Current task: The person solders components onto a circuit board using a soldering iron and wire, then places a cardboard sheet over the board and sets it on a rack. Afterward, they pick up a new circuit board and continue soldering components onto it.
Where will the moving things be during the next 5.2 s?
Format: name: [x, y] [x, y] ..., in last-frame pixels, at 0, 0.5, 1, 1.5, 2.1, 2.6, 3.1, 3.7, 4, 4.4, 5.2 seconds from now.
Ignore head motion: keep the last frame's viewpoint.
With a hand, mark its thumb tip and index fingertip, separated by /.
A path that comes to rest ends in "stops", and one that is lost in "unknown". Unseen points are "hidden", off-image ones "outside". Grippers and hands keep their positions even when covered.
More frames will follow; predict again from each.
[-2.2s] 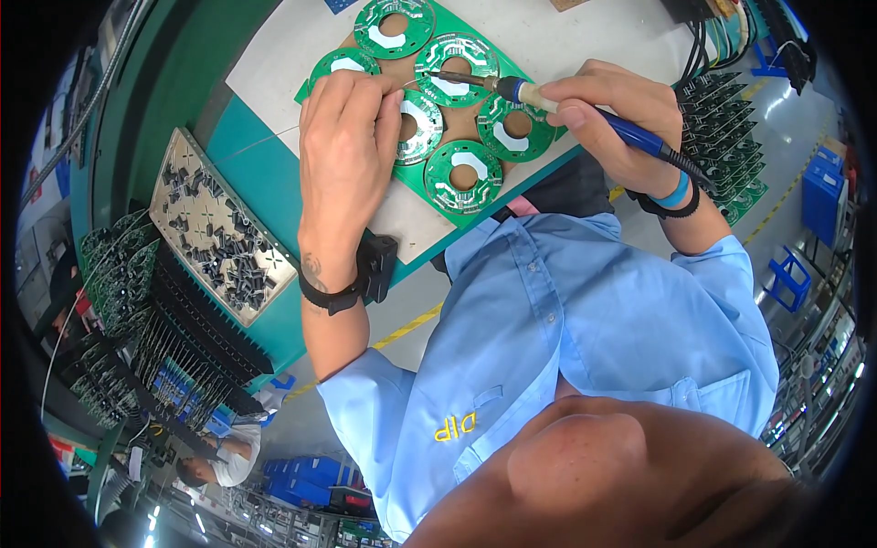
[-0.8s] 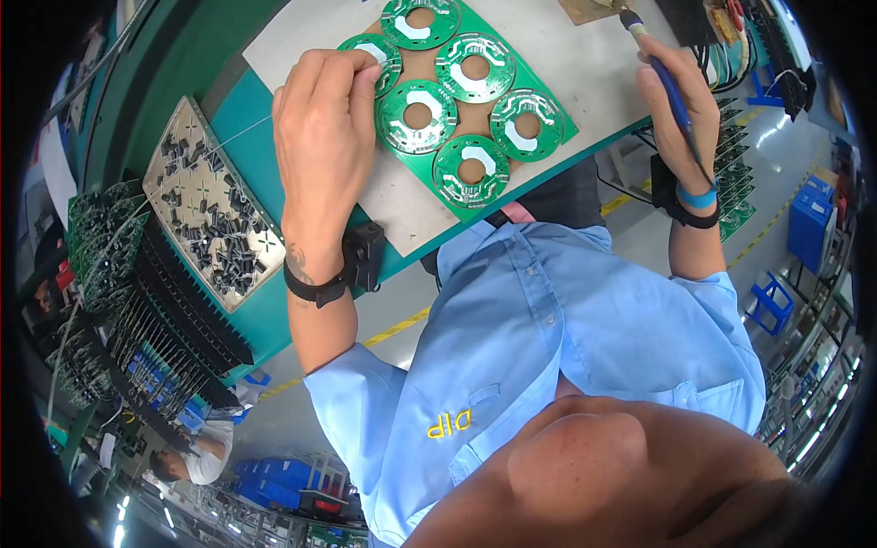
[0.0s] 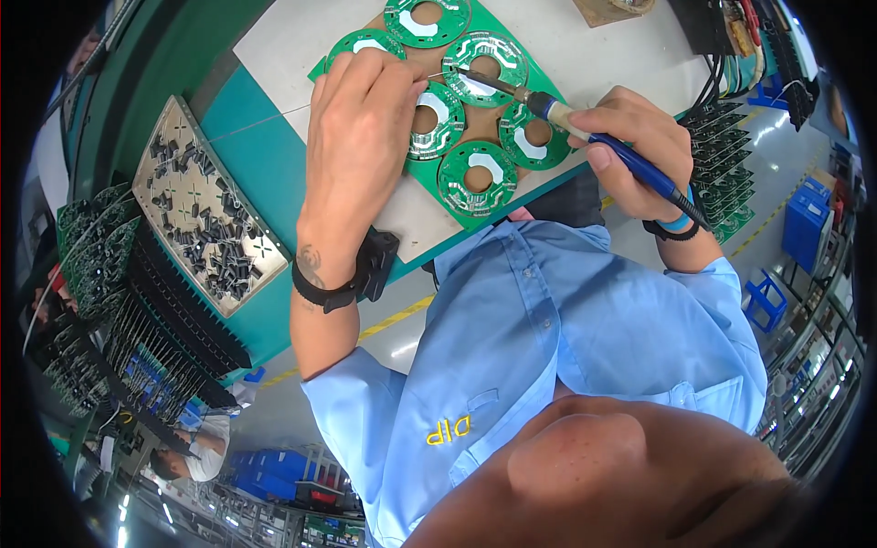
blue-handled soldering iron: [582, 130] [583, 131] [581, 125] [598, 133] [649, 121] [633, 120] [538, 113] [524, 118] [524, 118] [538, 77] [545, 68]
thin solder wire: [290, 112] [292, 110] [291, 112] [270, 122] [253, 132] [228, 145] [249, 133] [253, 131] [256, 128] [256, 126] [263, 112]
left hand: [416, 85]/[417, 73] [420, 90]/[423, 74] [419, 84]/[419, 71] [398, 80]/[391, 72] [380, 78]/[368, 70] [345, 91]/[337, 86] [371, 84]/[364, 80] [374, 77]/[366, 73] [377, 75]/[370, 68] [374, 72]/[365, 70] [387, 71]/[375, 66]
right hand: [590, 145]/[574, 112] [582, 143]/[568, 118] [589, 138]/[571, 109] [602, 147]/[587, 118] [645, 129]/[636, 99] [643, 129]/[629, 82] [544, 133]/[519, 87] [531, 144]/[507, 97] [534, 141]/[508, 96] [549, 102]/[514, 62] [562, 83]/[523, 52]

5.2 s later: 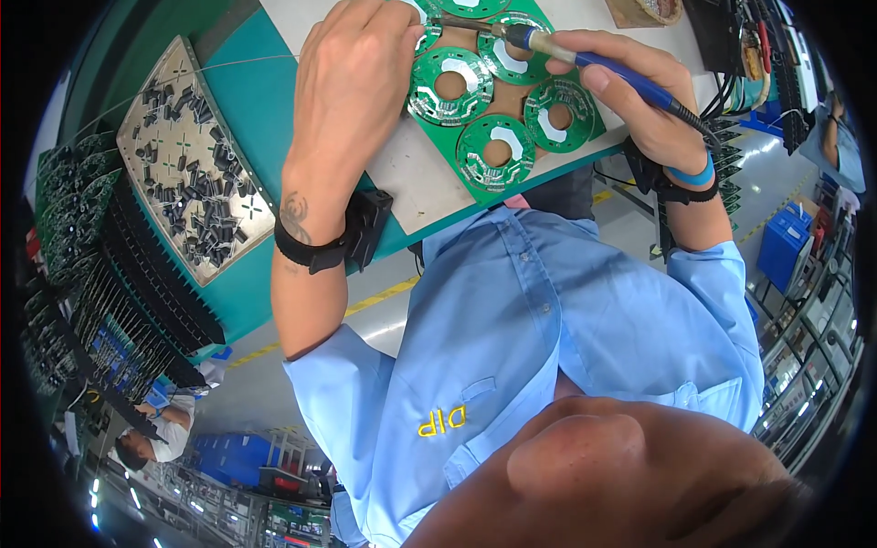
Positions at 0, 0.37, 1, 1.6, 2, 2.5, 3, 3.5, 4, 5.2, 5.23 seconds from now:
blue-handled soldering iron: [575, 58] [576, 61] [582, 62] [580, 59] [579, 60] [578, 61] [688, 97] [620, 89] [579, 52] [676, 93] [665, 92]
thin solder wire: [279, 56] [278, 59] [268, 62] [276, 66] [282, 65] [259, 70] [254, 65] [266, 77] [278, 65] [265, 61] [267, 55]
left hand: [419, 33]/[408, 26] [411, 31]/[400, 28] [400, 20]/[388, 20] [406, 28]/[393, 28] [411, 28]/[399, 27] [383, 18]/[381, 21] [393, 16]/[371, 17] [396, 28]/[385, 21] [410, 31]/[399, 23] [395, 18]/[390, 13] [397, 21]/[393, 15]
right hand: [590, 73]/[556, 39] [616, 91]/[591, 55] [619, 101]/[596, 66] [620, 97]/[598, 58] [615, 100]/[594, 65] [616, 103]/[596, 68] [691, 112]/[684, 73] [645, 103]/[619, 60] [593, 65]/[559, 38] [690, 99]/[680, 60] [680, 103]/[667, 61]

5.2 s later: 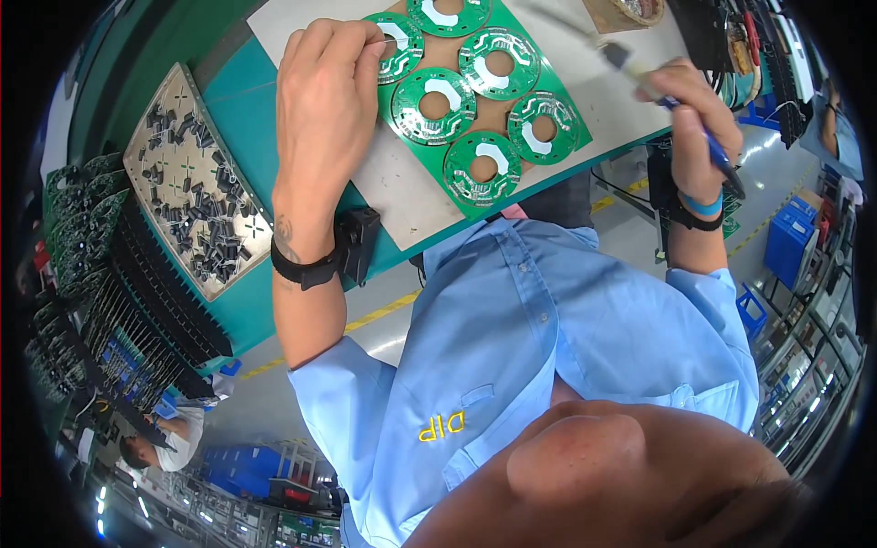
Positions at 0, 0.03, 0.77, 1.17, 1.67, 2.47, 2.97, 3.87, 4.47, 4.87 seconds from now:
blue-handled soldering iron: [660, 96] [648, 96] [562, 73] [561, 77] [559, 80] [556, 86] [553, 97] [680, 72] [547, 56] [535, 61]
thin solder wire: [260, 88] [262, 82] [267, 78] [268, 78] [254, 84] [263, 92] [268, 92] [257, 76] [265, 68] [270, 62]
right hand: [674, 101]/[662, 62] [664, 106]/[648, 65] [581, 94]/[553, 72] [577, 97]/[547, 74] unknown

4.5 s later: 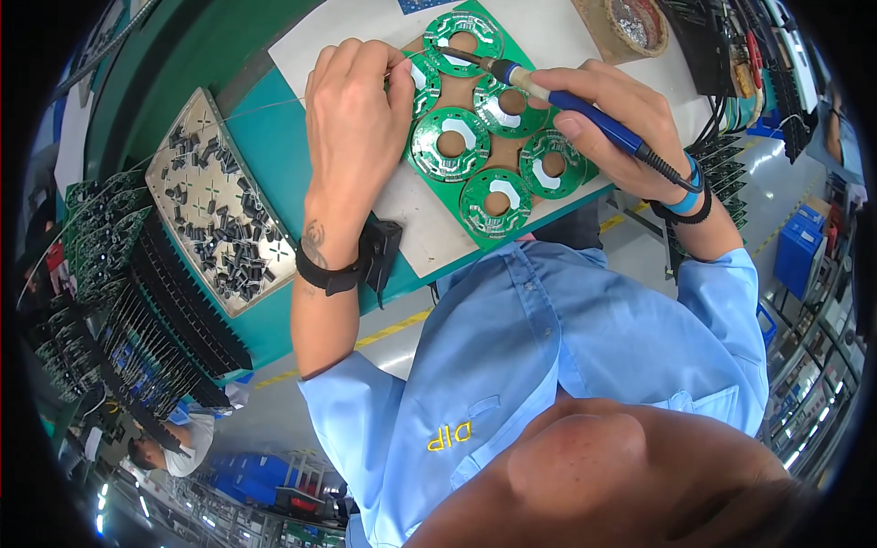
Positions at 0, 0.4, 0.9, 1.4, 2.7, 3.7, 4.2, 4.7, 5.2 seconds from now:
blue-handled soldering iron: [555, 97] [544, 102] [558, 111] [561, 114] [546, 130] [633, 101] [592, 85] [557, 114] [547, 120]
thin solder wire: [288, 101] [293, 96] [267, 68] [275, 63] [257, 106] [267, 102] [281, 108] [283, 92] [287, 89]
left hand: [400, 68]/[394, 69] [402, 66]/[396, 67] [365, 59]/[360, 58] [393, 53]/[393, 45] [374, 50]/[357, 51] [384, 70]/[378, 68] [392, 77]/[387, 73] [395, 63]/[392, 56] [399, 61]/[397, 54]
right hand: [558, 124]/[536, 82] [548, 131]/[525, 86] [560, 135]/[537, 92] [574, 128]/[543, 104] [555, 141]/[526, 111] [648, 125]/[625, 81] [604, 109]/[574, 73] [570, 131]/[535, 112] [565, 142]/[527, 117]

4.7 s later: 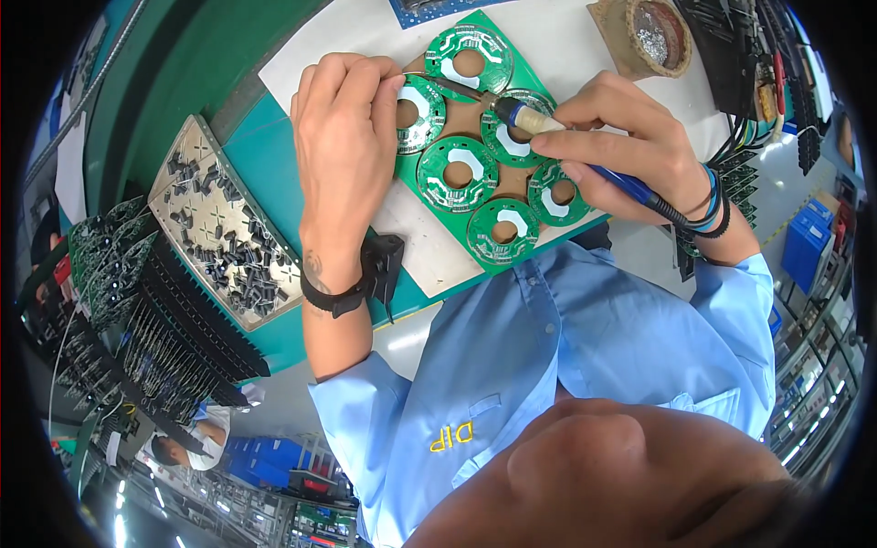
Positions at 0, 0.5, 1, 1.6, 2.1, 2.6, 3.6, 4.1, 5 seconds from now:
blue-handled soldering iron: [569, 144] [561, 143] [564, 142] [726, 151] [611, 129] [581, 115] [576, 129] [669, 161] [686, 58]
thin solder wire: [278, 121] [281, 117] [272, 130] [278, 129] [279, 130] [281, 125] [289, 118] [238, 129] [270, 154]
left hand: [396, 80]/[392, 73] [400, 78]/[397, 70] [387, 80]/[377, 78] [385, 75]/[378, 73] [401, 77]/[397, 71] [402, 78]/[397, 72] [411, 81]/[411, 70] [331, 84]/[327, 66] [384, 69]/[374, 53]
right hand: [581, 159]/[546, 144] [576, 169]/[537, 150] [574, 173]/[538, 154] [701, 161]/[696, 124] [627, 141]/[596, 98] [589, 128]/[564, 88] [585, 143]/[561, 101] [670, 164]/[655, 120] [711, 99]/[670, 64]

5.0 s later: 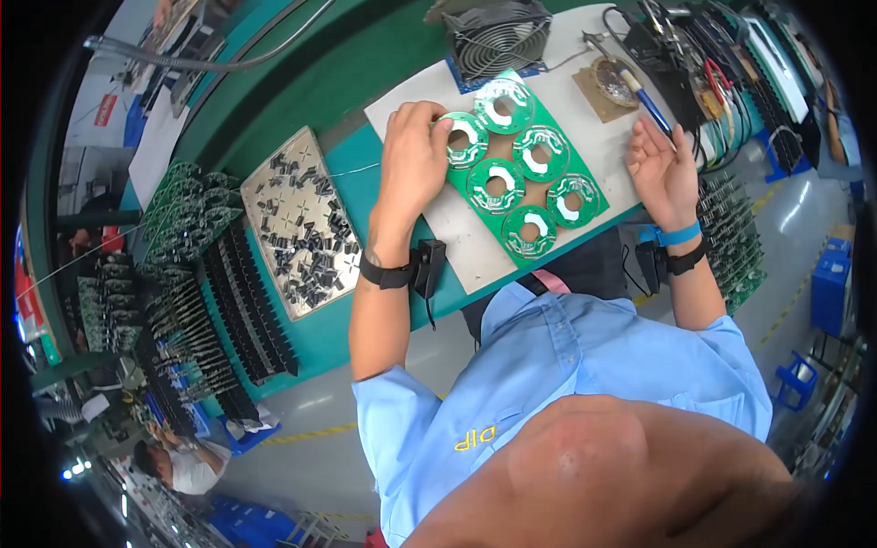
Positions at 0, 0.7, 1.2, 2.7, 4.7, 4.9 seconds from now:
green circuit board panel with six rings: [518, 169] [527, 175] [532, 180] [565, 172] [721, 319] [722, 321]
right hand: [676, 127]/[641, 110] [606, 202]/[592, 188] [610, 218]/[598, 202] [624, 221]/[618, 191] [730, 296]/[732, 295] [730, 293]/[732, 294]

